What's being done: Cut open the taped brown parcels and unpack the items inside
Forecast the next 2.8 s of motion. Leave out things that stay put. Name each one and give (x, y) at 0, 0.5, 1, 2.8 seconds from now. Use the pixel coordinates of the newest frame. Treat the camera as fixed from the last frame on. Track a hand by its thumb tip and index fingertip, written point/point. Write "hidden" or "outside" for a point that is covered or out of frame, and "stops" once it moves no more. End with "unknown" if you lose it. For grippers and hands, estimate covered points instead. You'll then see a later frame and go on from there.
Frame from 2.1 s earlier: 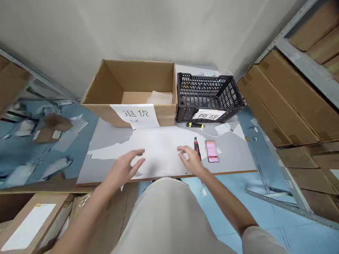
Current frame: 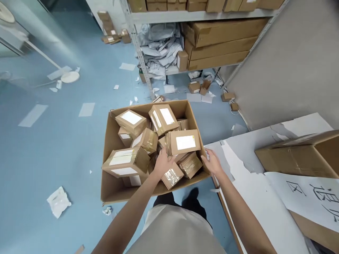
taped brown parcel with white label and yellow sticker: (184, 143) (183, 142) (180, 141) (228, 153)
left hand: (175, 156)/(169, 146) (174, 146)/(166, 139) (168, 144)/(164, 138) (229, 158)/(223, 155)
right hand: (203, 156)/(204, 149) (188, 149)/(197, 142) (191, 149)/(195, 142) (257, 156)/(253, 150)

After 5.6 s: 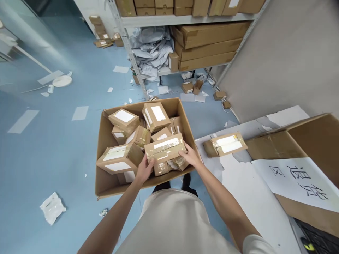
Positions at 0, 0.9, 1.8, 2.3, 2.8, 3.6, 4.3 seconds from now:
taped brown parcel with white label and yellow sticker: (227, 145) (227, 145) (232, 146) (217, 140) (221, 140) stops
taped brown parcel with narrow white label: (165, 150) (257, 185) (253, 167) (242, 163) (232, 158) stops
taped brown parcel with several white labels: (162, 135) (162, 135) (162, 135) (162, 135) (162, 135) (165, 143) (165, 144)
left hand: (155, 158)/(152, 151) (250, 201)/(243, 186) (233, 151)/(229, 140) (213, 143)/(210, 133) (212, 140)/(208, 130) (157, 142)/(153, 134) (159, 141)/(159, 136)
right hand: (179, 152)/(181, 140) (283, 189)/(275, 181) (258, 173)/(261, 169) unknown

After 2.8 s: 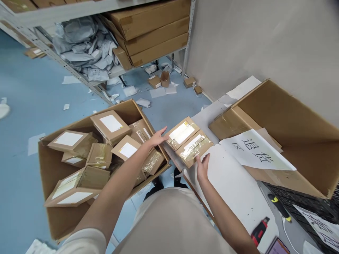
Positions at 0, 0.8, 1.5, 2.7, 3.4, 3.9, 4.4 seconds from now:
taped brown parcel with several white labels: (127, 149) (132, 152) (131, 154) (125, 162) (232, 211) (235, 199) (231, 200)
left hand: (170, 138)/(167, 127) (119, 156)/(113, 149) (118, 155)/(118, 149) (101, 165)/(105, 159) (219, 203)/(214, 187) (227, 190)/(225, 181) (215, 198)/(218, 179)
right hand: (199, 157)/(211, 152) (139, 161)/(146, 146) (140, 151)/(141, 149) (140, 169)/(146, 157) (255, 244)/(256, 229) (255, 226)/(253, 216) (250, 233)/(249, 221)

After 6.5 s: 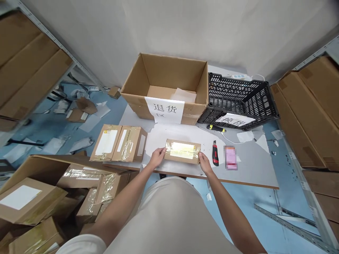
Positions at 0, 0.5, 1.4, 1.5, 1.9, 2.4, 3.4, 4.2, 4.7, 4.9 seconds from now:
red and black utility knife: (215, 154) (215, 154) (215, 154) (215, 154) (215, 154) (215, 154) (178, 148) (185, 151) (215, 158) (211, 160)
left hand: (165, 149)/(167, 150) (166, 159)/(167, 151) (162, 155)/(163, 151) (163, 161)/(164, 154) (166, 157)/(166, 157) (171, 155)/(165, 148) (175, 160)/(178, 156) (175, 160)/(177, 157) (176, 161)/(178, 156) (178, 162)/(178, 146)
right hand: (199, 153)/(195, 152) (195, 163)/(196, 154) (198, 161)/(197, 155) (196, 167)/(196, 156) (196, 161)/(195, 157) (204, 151)/(202, 152) (184, 152)/(174, 146) (192, 154)/(184, 149) (223, 165)/(214, 156) (215, 164)/(214, 155)

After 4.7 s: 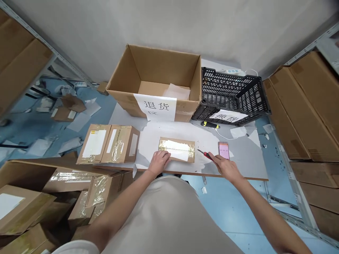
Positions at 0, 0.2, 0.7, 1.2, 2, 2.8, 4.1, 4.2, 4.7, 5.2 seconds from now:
red and black utility knife: (209, 156) (206, 157) (204, 159) (204, 167) (198, 149) (192, 174) (201, 160) (202, 160) (204, 164) (206, 171)
left hand: (170, 160)/(172, 155) (172, 161)/(172, 145) (173, 160)/(172, 140) (173, 159)/(172, 141) (161, 147)/(163, 147) (178, 133)/(179, 128) (175, 163)/(173, 139) stops
right hand: (217, 163)/(208, 153) (209, 161)/(208, 153) (204, 163)/(203, 154) (205, 172)/(202, 163) (198, 147)/(198, 148) (192, 170)/(193, 168) (201, 165)/(203, 155) (202, 166)/(203, 155) (205, 170)/(202, 158) (207, 178)/(206, 167)

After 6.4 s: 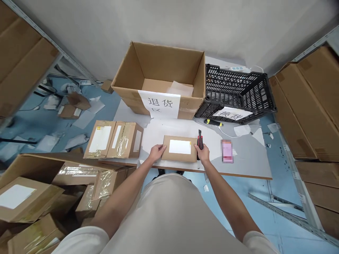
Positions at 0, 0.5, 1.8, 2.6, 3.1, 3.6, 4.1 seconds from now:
taped brown parcel with several white labels: (180, 149) (179, 149) (179, 140) (179, 138) stops
red and black utility knife: (200, 143) (203, 156) (200, 134) (176, 138) (194, 139) (213, 146) (206, 149)
left hand: (166, 146)/(166, 148) (160, 161)/(161, 152) (171, 149)/(175, 145) (171, 149)/(175, 145) (173, 149)/(176, 146) (177, 149)/(178, 140) (180, 151)/(180, 130)
right hand: (195, 145)/(197, 146) (197, 160)/(199, 157) (195, 139)/(197, 136) (184, 140)/(171, 136) (203, 142)/(190, 139) (215, 152)/(215, 141) (208, 153)/(208, 145)

